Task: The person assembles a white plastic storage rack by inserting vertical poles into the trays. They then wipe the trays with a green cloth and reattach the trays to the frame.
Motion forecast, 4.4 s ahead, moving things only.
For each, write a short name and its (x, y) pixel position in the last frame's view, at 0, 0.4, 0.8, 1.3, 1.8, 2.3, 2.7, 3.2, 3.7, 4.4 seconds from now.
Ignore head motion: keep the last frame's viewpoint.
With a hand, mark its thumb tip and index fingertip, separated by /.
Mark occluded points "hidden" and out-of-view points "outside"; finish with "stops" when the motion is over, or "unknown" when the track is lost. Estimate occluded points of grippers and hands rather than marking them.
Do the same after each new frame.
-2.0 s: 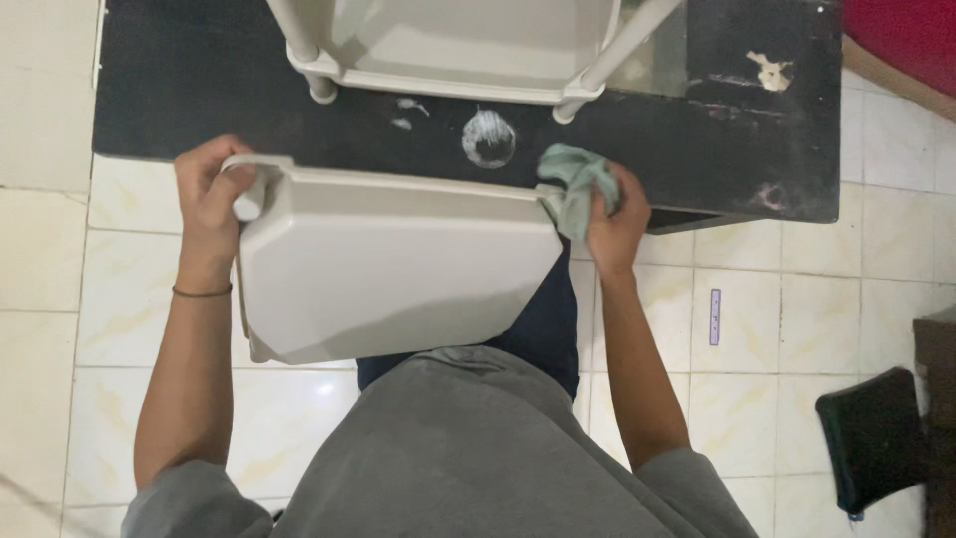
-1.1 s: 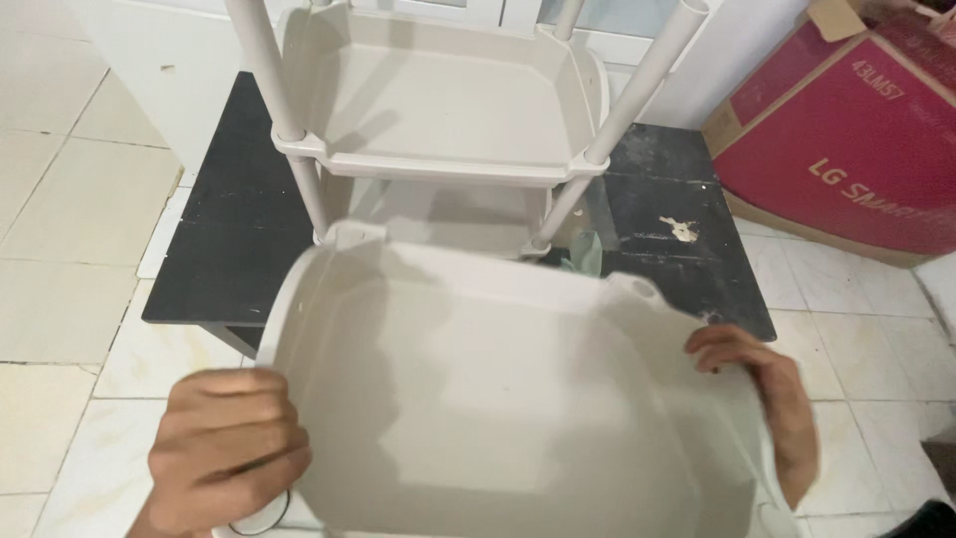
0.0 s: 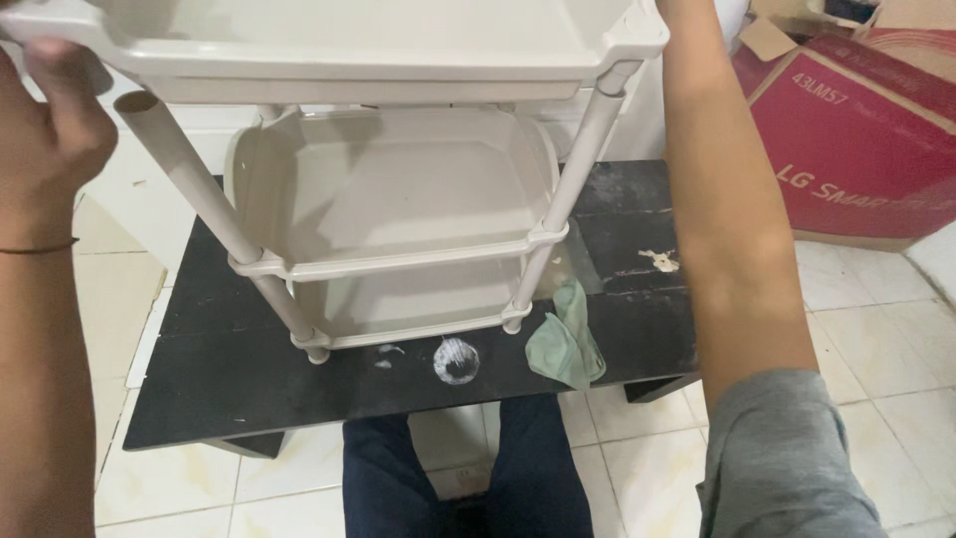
white plastic tray: (373, 30) (369, 18) outside (354, 5) (400, 58) (499, 117) (395, 20) (375, 5) (347, 10) (377, 3)
white plastic storage rack with poles: (403, 247) (403, 247) (403, 247) (405, 246) (477, 340) (513, 391) (468, 342) (453, 330) (442, 323) (441, 309)
left hand: (99, 72)/(83, 37) (100, 66)/(80, 27) (356, 146)/(348, 109) (594, 102)/(633, 20) (663, 160)/(745, 45) (705, 237)/(802, 129) (671, 103)/(694, 12) (693, 99)/(695, 22) (819, 52)/(676, 46) (782, 91)/(720, 26)
right hand: outside/(631, 0) outside (663, 153)/(617, 99) (603, 160)/(563, 164) (692, 235)/(632, 235) (725, 294)/(655, 274) (623, 179)/(615, 170) (610, 174)/(616, 151) (593, 174)/(578, 171) (595, 178)/(582, 197)

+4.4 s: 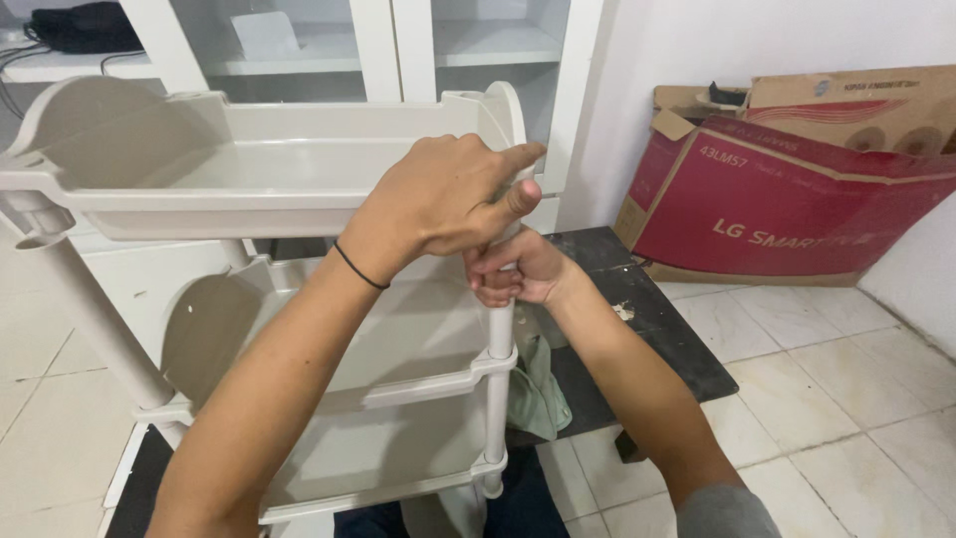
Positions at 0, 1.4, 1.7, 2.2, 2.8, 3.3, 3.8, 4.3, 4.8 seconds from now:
white plastic tray: (276, 167) (306, 186) (291, 194) (285, 212) (270, 204) (327, 185) (390, 203) (360, 193) (352, 185)
white plastic storage rack with poles: (351, 386) (339, 382) (339, 371) (333, 380) (318, 381) (298, 375) (293, 363) stops
left hand: (549, 187)/(534, 148) (494, 181)/(522, 142) (510, 184)/(528, 150) (523, 193)/(512, 203) (522, 184)/(503, 189) (513, 193)/(513, 159) (204, 259)/(175, 219) (266, 425)/(206, 430) (287, 395)/(226, 386)
right hand: (484, 263)/(479, 279) (458, 288)/(469, 284) (472, 278)/(481, 264) (483, 301)/(507, 304) (457, 276)/(460, 272) (439, 254)/(443, 248) (432, 269)/(449, 267) (497, 219)/(489, 218) (443, 236)/(436, 222)

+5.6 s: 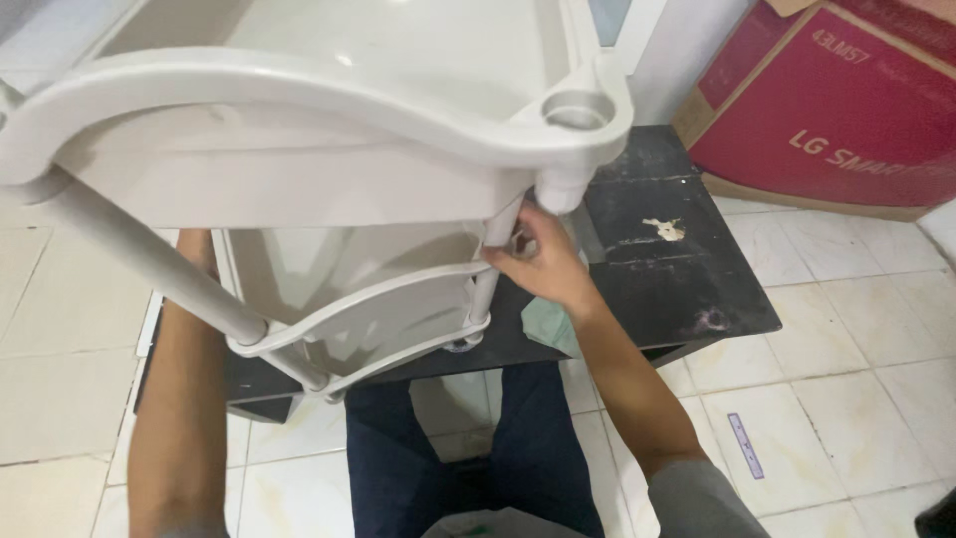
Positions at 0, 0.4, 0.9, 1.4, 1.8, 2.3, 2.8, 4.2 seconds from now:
white plastic tray: (329, 75) (348, 85) (362, 65) (311, 81) (295, 108) (246, 116) (272, 118) (270, 131)
white plastic storage rack with poles: (358, 291) (374, 299) (404, 320) (403, 318) (417, 333) (399, 300) (398, 298) (390, 329)
left hand: (230, 176)/(234, 153) (199, 170)/(125, 81) (525, 193)/(485, 134) (480, 164)/(481, 112) (494, 184)/(491, 110) (504, 119)/(454, 119) (525, 75)/(476, 119) (487, 92)/(449, 145)
right hand: (489, 251)/(501, 210) (535, 190)/(517, 166) (512, 154)/(487, 144) (477, 194)/(471, 149) (477, 202)/(465, 143) (508, 243)/(475, 242) (493, 221)/(482, 216) (478, 231)/(465, 195)

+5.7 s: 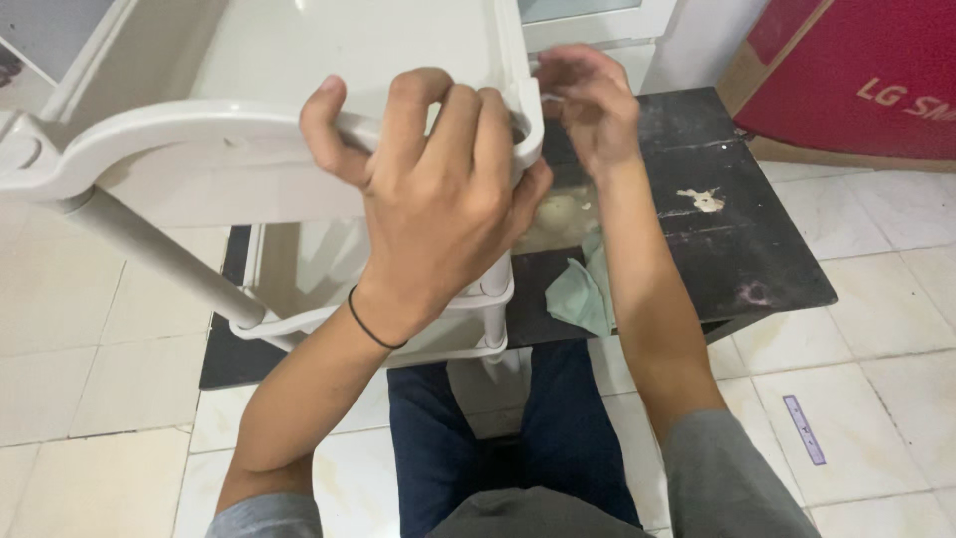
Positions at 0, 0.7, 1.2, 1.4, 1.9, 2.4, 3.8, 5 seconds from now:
white plastic tray: (306, 75) (335, 69) (325, 85) (321, 91) (312, 103) (289, 105) (248, 32) (275, 43)
white plastic storage rack with poles: (351, 284) (443, 236) (414, 206) (394, 211) (367, 251) (346, 281) (357, 265) (371, 265)
left hand: (497, 158)/(479, 122) (373, 175)/(336, 126) unknown
right hand: (579, 88)/(550, 56) (521, 76)/(511, 68) (568, 80)/(576, 88) (544, 111)/(548, 105) (496, 201)/(498, 195) (495, 283)/(463, 262) (445, 229)/(432, 195) (459, 229)/(440, 217)

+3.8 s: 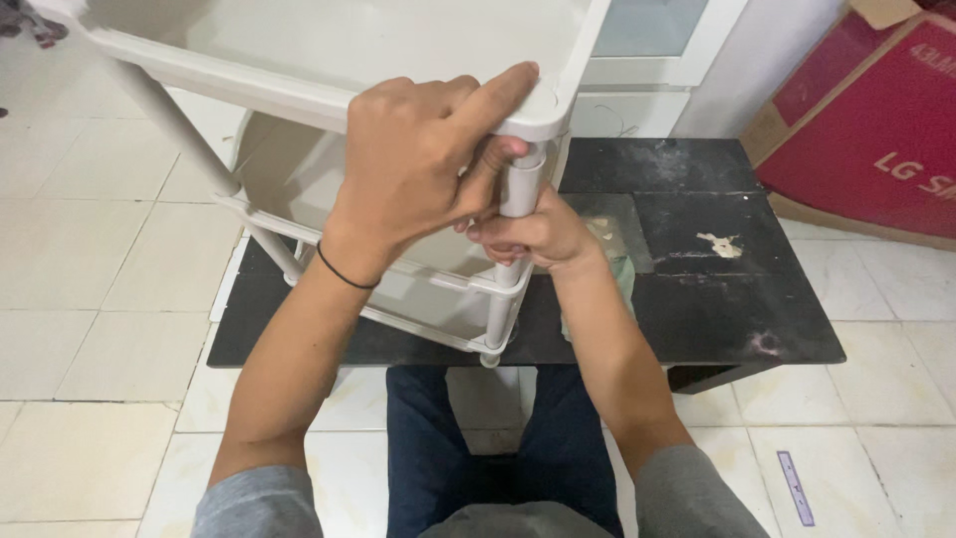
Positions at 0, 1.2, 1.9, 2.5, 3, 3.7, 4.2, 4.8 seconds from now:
white plastic tray: (336, 37) (355, 50) (395, 63) (414, 78) (366, 36) (437, 38) outside outside
white plastic storage rack with poles: (388, 262) (400, 264) (415, 270) (449, 233) (471, 240) (439, 269) (417, 252) (410, 258)
left hand: (520, 143)/(520, 71) (507, 94)/(475, 145) (515, 106)/(488, 146) (307, 103)/(317, 133) (473, 181)/(448, 71) (364, 101)/(318, 29) (561, 7)/(494, 74) (550, 52)/(501, 100)
right hand: (476, 237)/(467, 205) (488, 240)/(471, 227) (488, 238)/(480, 223) (572, 104)/(581, 76) (564, 106)/(566, 123) (549, 223)/(544, 229) (501, 184)/(520, 202) (491, 206)/(499, 215)

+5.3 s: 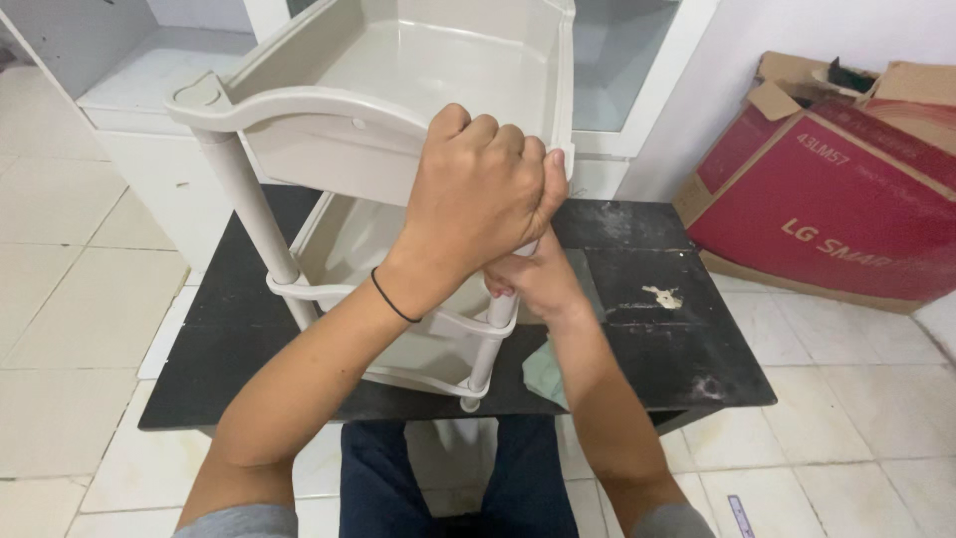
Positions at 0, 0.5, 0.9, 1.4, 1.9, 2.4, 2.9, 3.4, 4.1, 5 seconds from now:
white plastic tray: (403, 82) (406, 83) (405, 90) (430, 90) (424, 95) (428, 119) (418, 103) (446, 90) (459, 117) (433, 80)
white plastic storage rack with poles: (391, 306) (390, 296) (403, 306) (413, 297) (410, 298) (428, 293) (419, 273) (448, 269) (447, 296) (450, 259)
left hand: (556, 152)/(506, 186) (545, 157)/(505, 185) (542, 167)/(507, 189) (536, 169)/(505, 190) (528, 161)/(504, 175) (497, 277)/(431, 209) (492, 280)/(464, 284) (328, 240)/(315, 248) (314, 248)/(306, 248) (303, 247)/(299, 248)
right hand: (485, 256)/(495, 209) (476, 268)/(472, 236) (500, 279)/(491, 274) (467, 261)/(477, 221) (472, 273)/(469, 265) (575, 207)/(564, 181) (555, 162)/(561, 146) (571, 240)/(575, 238) (569, 255)/(567, 245) (589, 268)/(592, 261)

